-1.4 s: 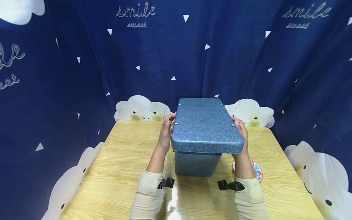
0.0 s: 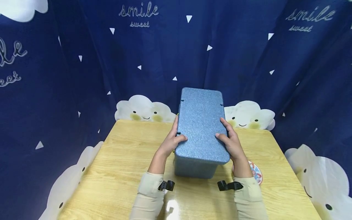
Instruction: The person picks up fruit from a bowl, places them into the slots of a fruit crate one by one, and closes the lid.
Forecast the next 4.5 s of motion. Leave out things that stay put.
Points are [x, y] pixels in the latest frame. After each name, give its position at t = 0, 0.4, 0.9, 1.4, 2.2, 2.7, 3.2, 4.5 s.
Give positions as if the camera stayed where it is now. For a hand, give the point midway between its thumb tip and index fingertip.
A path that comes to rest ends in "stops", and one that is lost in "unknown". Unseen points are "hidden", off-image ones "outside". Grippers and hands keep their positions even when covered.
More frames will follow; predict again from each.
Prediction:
left hand: [183, 125] [187, 124] [188, 122] [186, 121] [187, 125] [187, 127] [187, 124] [185, 115]
right hand: [220, 126] [218, 126] [216, 125] [215, 124] [214, 128] [214, 130] [215, 128] [214, 114]

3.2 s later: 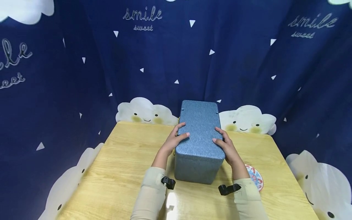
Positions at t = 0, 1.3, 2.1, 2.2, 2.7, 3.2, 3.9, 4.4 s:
left hand: [188, 127] [186, 119] [187, 119] [187, 119] [188, 115] [189, 116] [186, 127] [185, 126]
right hand: [216, 132] [216, 118] [216, 118] [216, 118] [216, 116] [215, 117] [219, 127] [217, 127]

